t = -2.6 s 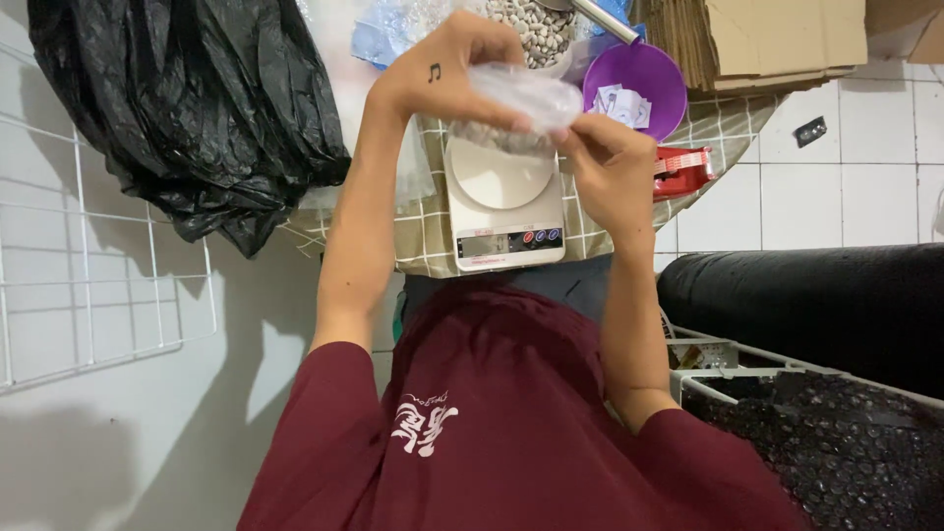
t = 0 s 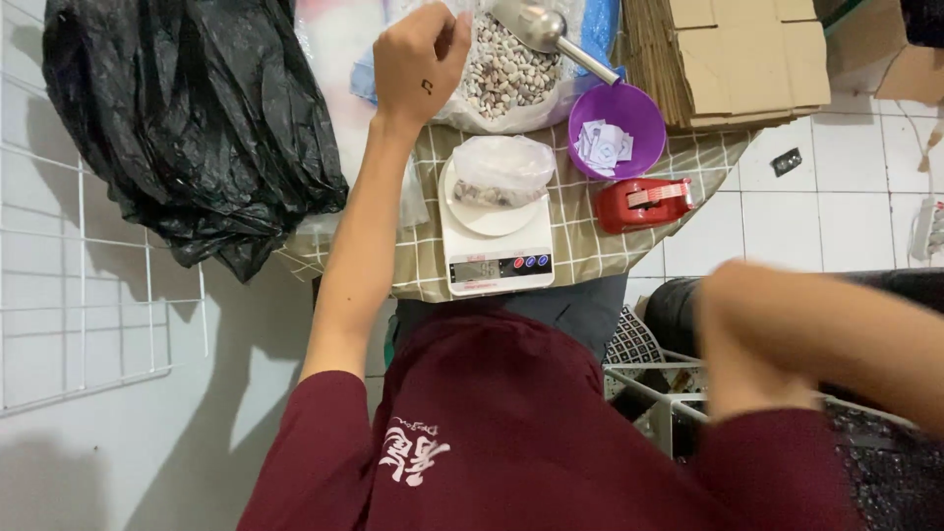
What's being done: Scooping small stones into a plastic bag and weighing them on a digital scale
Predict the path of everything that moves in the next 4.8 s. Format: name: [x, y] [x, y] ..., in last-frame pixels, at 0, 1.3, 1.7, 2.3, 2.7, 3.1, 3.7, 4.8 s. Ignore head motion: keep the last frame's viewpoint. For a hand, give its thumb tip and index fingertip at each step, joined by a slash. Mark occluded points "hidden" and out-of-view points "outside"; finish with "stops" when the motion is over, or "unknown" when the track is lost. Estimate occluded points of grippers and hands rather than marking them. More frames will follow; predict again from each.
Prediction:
metal scoop: [538, 27] [538, 27] [538, 27] [538, 27] [538, 27] outside [566, 12] [588, 33]
left hand: [463, 15]/[442, 49] [472, 19]/[450, 50] [471, 21]/[443, 49] [475, 28]/[464, 40] [481, 62]/[481, 50] [483, 59]/[479, 49] [498, 63]/[486, 58] [441, 33]/[453, 41]

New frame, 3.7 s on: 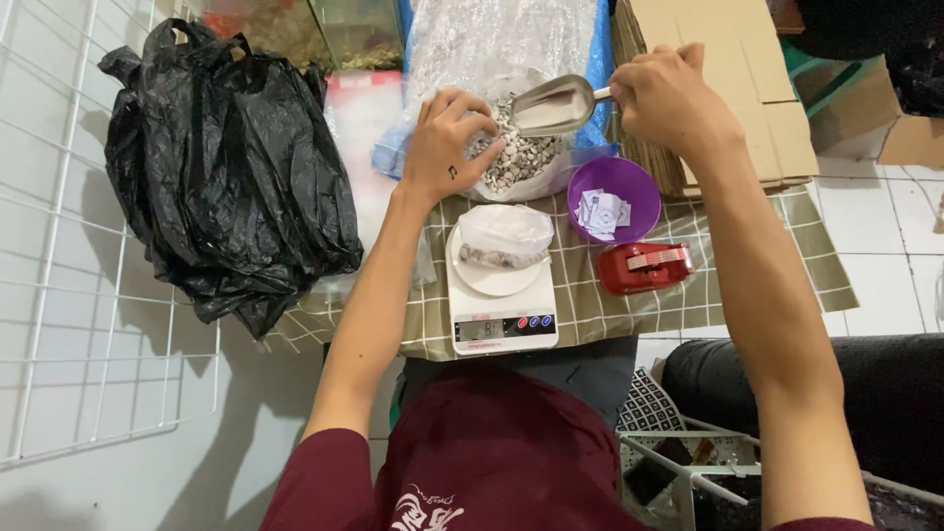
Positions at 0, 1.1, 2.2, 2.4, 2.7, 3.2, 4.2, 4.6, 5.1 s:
metal scoop: [556, 106] [577, 124] [527, 149] [501, 213] [478, 235] [584, 122] [580, 137] [584, 153] [571, 185]
left hand: [504, 143]/[493, 139] [453, 119]/[464, 126] [492, 210]/[504, 188] [493, 209]/[510, 186] [505, 204]/[496, 189] [477, 126]/[470, 123] [466, 114]/[471, 112] [493, 128]/[467, 120] [473, 129]/[468, 118]
right hand: [632, 95]/[625, 113] [647, 103]/[640, 116] [581, 190]/[591, 185] [505, 307]/[509, 219] [508, 263]/[525, 243] [637, 126]/[643, 131] [632, 129]/[660, 158] [642, 143]/[642, 165] [631, 168]/[645, 182]

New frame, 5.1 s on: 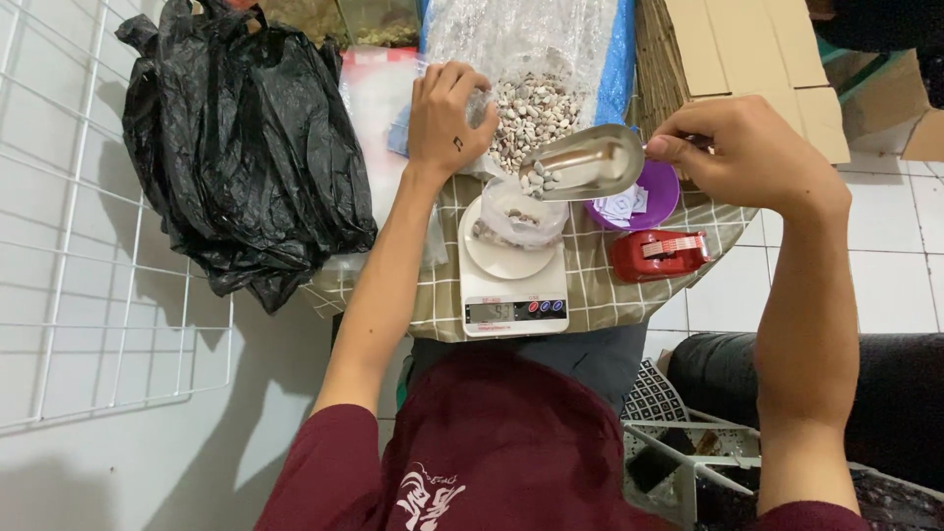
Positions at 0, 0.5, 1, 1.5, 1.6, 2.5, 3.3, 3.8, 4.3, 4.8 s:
metal scoop: [590, 164] [585, 171] [607, 106] [586, 89] [584, 91] [599, 94] [609, 92] [591, 123] [575, 170] [579, 154]
left hand: [490, 105]/[486, 93] [486, 102]/[485, 101] [486, 104]/[485, 104] [494, 108]/[497, 105] stops
right hand: [653, 146]/[667, 162] [643, 158]/[646, 148] [662, 103]/[676, 95] [637, 80]/[635, 84] [635, 84]/[630, 90] [658, 88]/[648, 95] [671, 84]/[666, 88] [651, 108]/[650, 109] [632, 149]/[640, 141] [633, 138]/[650, 131]

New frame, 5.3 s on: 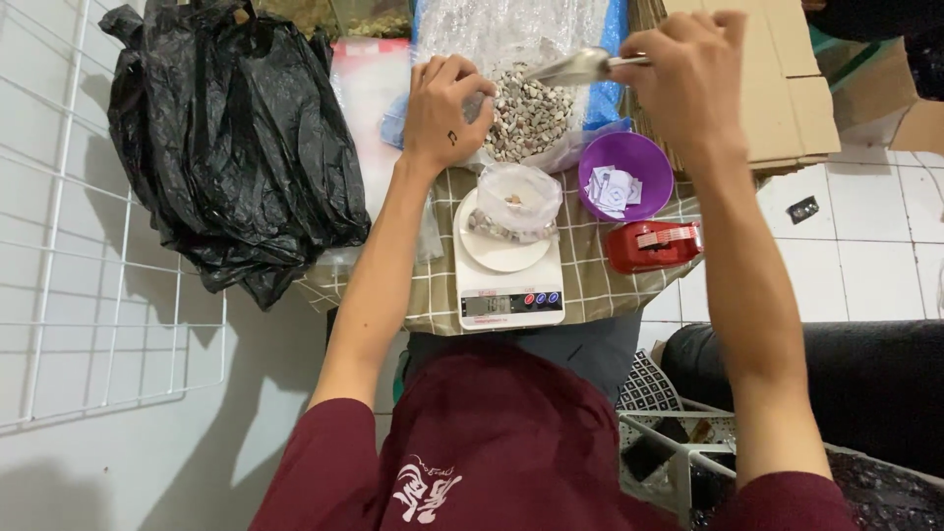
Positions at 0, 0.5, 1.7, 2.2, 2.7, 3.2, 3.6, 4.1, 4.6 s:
metal scoop: [577, 68] [532, 55] [561, 78] [574, 73] [596, 72] [595, 100] [579, 133] [575, 149] [577, 135]
left hand: [488, 97]/[489, 96] [467, 75]/[472, 77] [463, 69]/[467, 75] [466, 71]/[469, 75] [466, 72]/[468, 77] [473, 77]/[473, 80] stops
right hand: [610, 65]/[625, 46] [552, 58]/[568, 45] [597, 69]/[604, 73] [634, 56]/[625, 80] [659, 63]/[648, 79] [666, 77]/[655, 95] [646, 106]/[638, 117] [634, 121]/[639, 124] [645, 111]/[641, 120]

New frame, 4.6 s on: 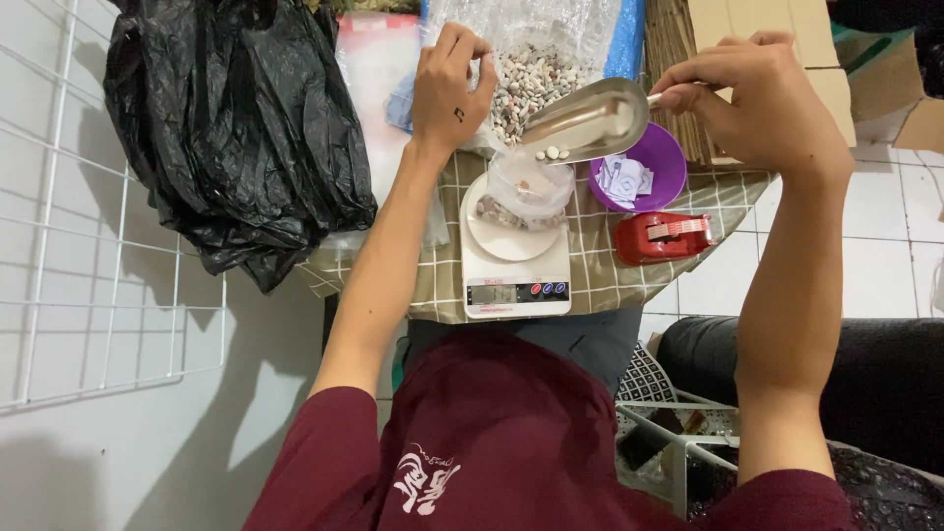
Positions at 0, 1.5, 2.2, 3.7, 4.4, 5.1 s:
metal scoop: [593, 121] [619, 54] [587, 71] [599, 135] [609, 117] [575, 71]
left hand: [487, 56]/[488, 61] [485, 53]/[487, 57] [495, 67]/[496, 68] [493, 66]/[497, 68] [497, 69]/[500, 71] [492, 47]/[498, 43]
right hand: [665, 97]/[660, 107] [677, 40]/[682, 53] [647, 56]/[636, 71] [668, 117]/[664, 113] [677, 94]/[672, 101] [631, 68]/[616, 67]

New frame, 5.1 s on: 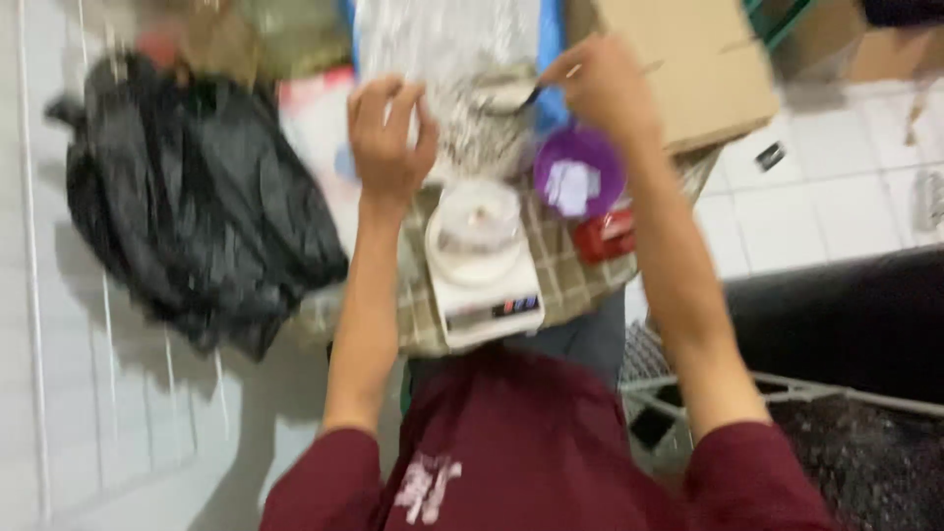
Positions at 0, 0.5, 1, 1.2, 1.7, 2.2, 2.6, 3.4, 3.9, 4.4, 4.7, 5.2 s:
small clear plastic bag of stones: [478, 218] [478, 218] [478, 218] [478, 218] [478, 218] [478, 218] [476, 215] [482, 240] stops
left hand: [416, 97]/[421, 92] [405, 114]/[414, 101] [395, 137]/[392, 124] [393, 148]/[386, 132] [391, 252]/[389, 241] [442, 246]/[416, 219] [431, 247]/[423, 218] [439, 253]/[428, 227] [411, 251]/[403, 227] [413, 252]/[407, 232] [415, 252]/[410, 233] [421, 254]/[413, 235]
right hand: [557, 79]/[544, 79] [592, 95]/[591, 97] [629, 148]/[622, 149] [621, 141]/[612, 144] [588, 189]/[567, 176] [544, 224]/[519, 205] [529, 224]/[518, 212] [503, 242]/[504, 221] [530, 226]/[516, 209] stops

